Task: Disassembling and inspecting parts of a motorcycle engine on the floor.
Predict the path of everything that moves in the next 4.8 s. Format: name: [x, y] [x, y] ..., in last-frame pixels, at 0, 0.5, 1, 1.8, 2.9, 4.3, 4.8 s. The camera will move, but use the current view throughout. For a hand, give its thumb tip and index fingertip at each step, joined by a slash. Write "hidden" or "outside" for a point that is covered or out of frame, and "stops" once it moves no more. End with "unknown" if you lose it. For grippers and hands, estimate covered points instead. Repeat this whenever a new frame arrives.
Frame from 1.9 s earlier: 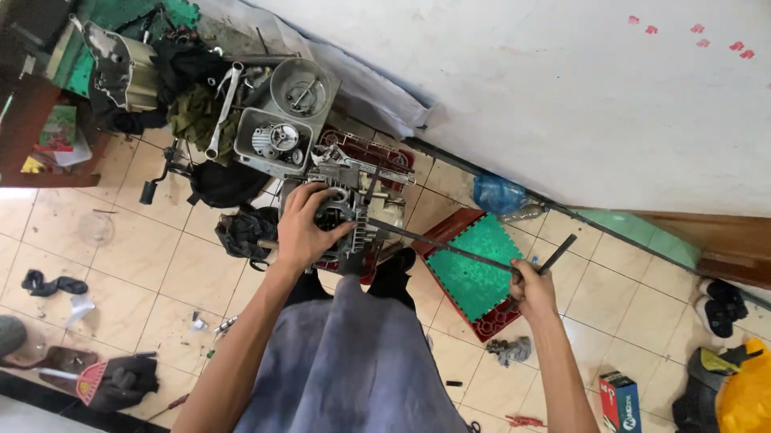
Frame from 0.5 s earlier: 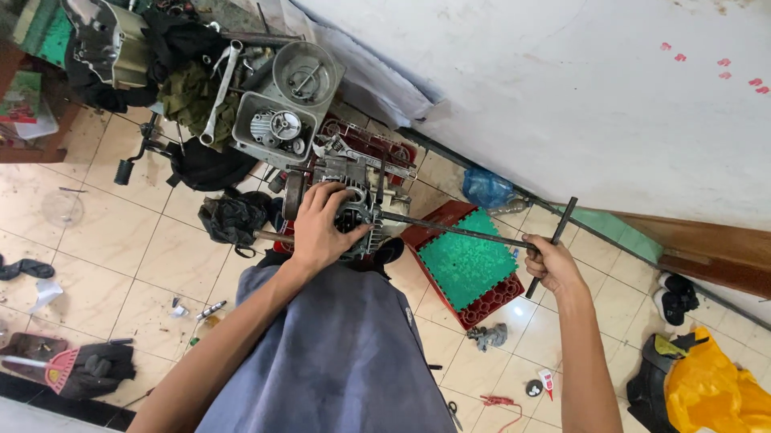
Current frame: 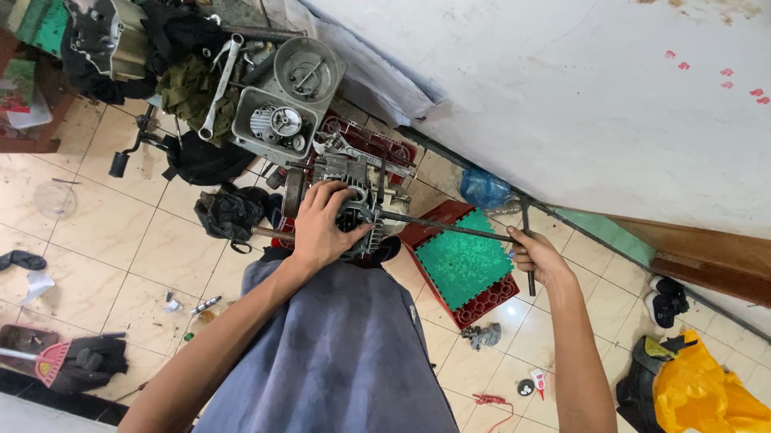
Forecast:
black T-handle socket wrench: [448, 227] [452, 228] [461, 227] stops
left hand: [367, 225]/[352, 193] [367, 226]/[352, 193] [454, 239]/[461, 219] [463, 237]/[463, 229] [465, 234]/[465, 224] [473, 229]/[463, 219] [468, 225]/[453, 222]
right hand: [511, 229]/[520, 240] [518, 228]/[524, 236] [525, 227]/[536, 231] [504, 231]/[504, 234] [504, 224]/[501, 226] [507, 226]/[512, 226] [515, 231]/[524, 217]

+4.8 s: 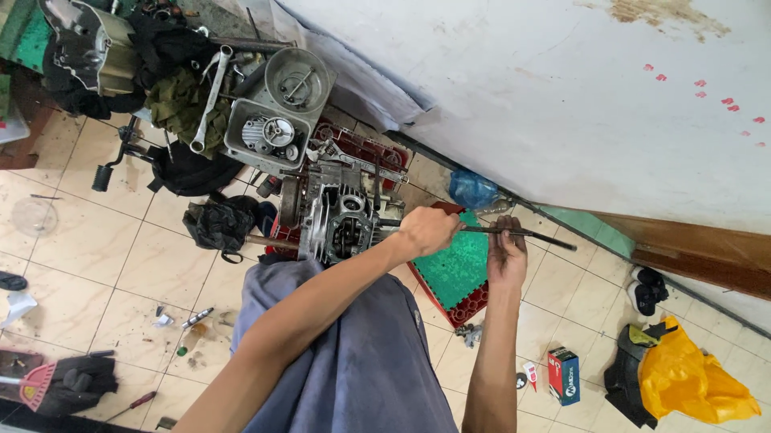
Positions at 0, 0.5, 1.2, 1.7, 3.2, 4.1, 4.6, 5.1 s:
black T-handle socket wrench: [458, 227] [458, 227] [458, 221] [449, 236] [476, 250] stops
left hand: [461, 228]/[446, 226] [465, 231]/[451, 224] [458, 233]/[445, 222] [448, 248]/[437, 236] [427, 248]/[428, 235] [424, 243]/[429, 237] [423, 241]/[428, 235] [417, 243]/[425, 235]
right hand: [506, 232]/[514, 217] [510, 227]/[510, 225] [465, 233]/[476, 214] [450, 246]/[459, 232] [466, 251]/[468, 258] [560, 250]/[542, 232] [536, 256]/[536, 250] [543, 258]/[548, 247]

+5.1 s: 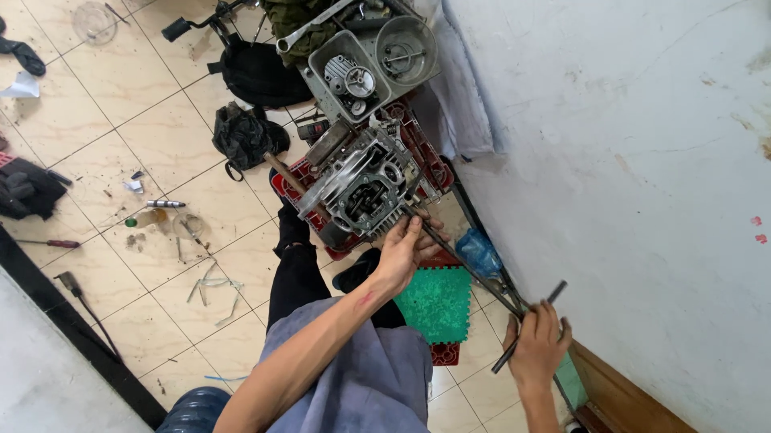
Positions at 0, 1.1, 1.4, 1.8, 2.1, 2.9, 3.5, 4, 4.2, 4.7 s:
black T-handle socket wrench: [465, 265] [452, 255] [456, 251] [455, 248] [455, 249] [457, 249] [458, 251] [463, 248] [464, 247] [469, 251]
left hand: [414, 219]/[427, 218] [405, 212]/[417, 209] [431, 217]/[432, 221] [427, 214]/[431, 208] [429, 211]/[435, 217] [427, 216]/[434, 219] [427, 217]/[433, 219] [433, 208]/[436, 217] [433, 206]/[436, 217] [426, 208]/[433, 209]
right hand: [515, 318]/[527, 312] [434, 251]/[448, 242] [444, 247]/[457, 236] [451, 248]/[452, 235] [442, 251]/[451, 241] [443, 254]/[449, 242] [452, 247]/[454, 243] [451, 247]/[454, 236] [447, 248]/[456, 231] [459, 259]/[454, 241]

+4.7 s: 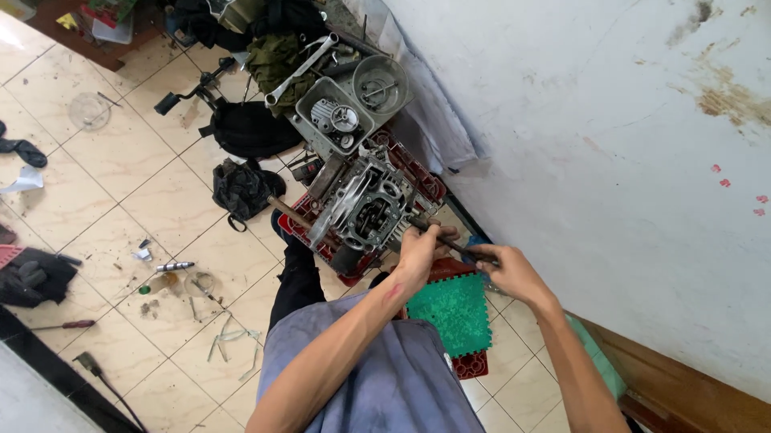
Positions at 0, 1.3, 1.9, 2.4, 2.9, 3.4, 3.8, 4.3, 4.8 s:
left hand: [437, 225]/[443, 225] [450, 224]/[456, 231] [429, 215]/[438, 214] [409, 220]/[422, 208] [414, 218]/[422, 212] [416, 220]/[421, 212] [428, 246]/[429, 238] [423, 253]/[427, 221] [431, 243]/[426, 238]
right hand: [478, 265]/[469, 249] [482, 268]/[488, 249] [481, 269]/[487, 250] [481, 269]/[481, 255] [483, 268]/[472, 252] [475, 265]/[477, 249] [479, 263]/[477, 249] [472, 259]/[471, 253] [471, 253]/[468, 247]

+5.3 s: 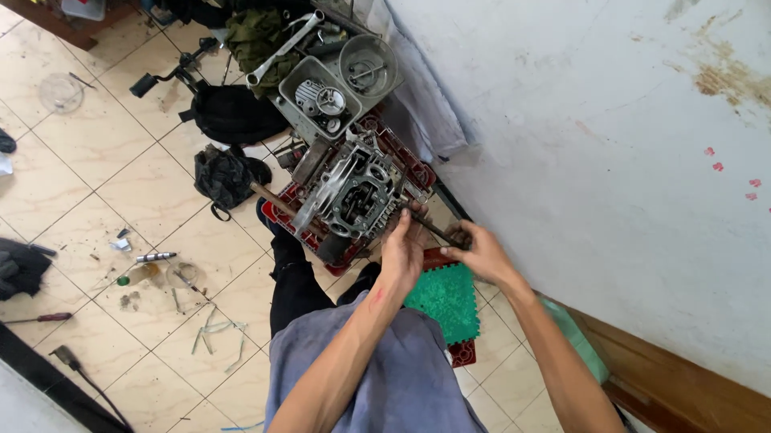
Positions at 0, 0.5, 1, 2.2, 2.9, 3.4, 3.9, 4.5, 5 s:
black T-handle socket wrench: [464, 247] [459, 246] [463, 254] [444, 247] [460, 249] [379, 221] [279, 117] [240, 82] [214, 69]
small metal engine bolt: hidden hidden hidden [403, 241] [423, 230] [357, 191] [258, 122] [240, 82] hidden
left hand: [403, 213]/[410, 207] [398, 210]/[405, 207] [417, 214]/[422, 211] [404, 254]/[404, 237] [429, 241]/[433, 232] [347, 181]/[363, 177] [247, 124]/[264, 120] [247, 93]/[246, 96] [220, 79]/[223, 87]
right hand: [444, 252]/[450, 237] [452, 251]/[453, 241] [458, 263]/[464, 255] [423, 235]/[418, 223] [440, 229]/[428, 245] [362, 198]/[353, 209] [292, 118]/[286, 107] [237, 71]/[248, 74] [322, 67]/[321, 71]

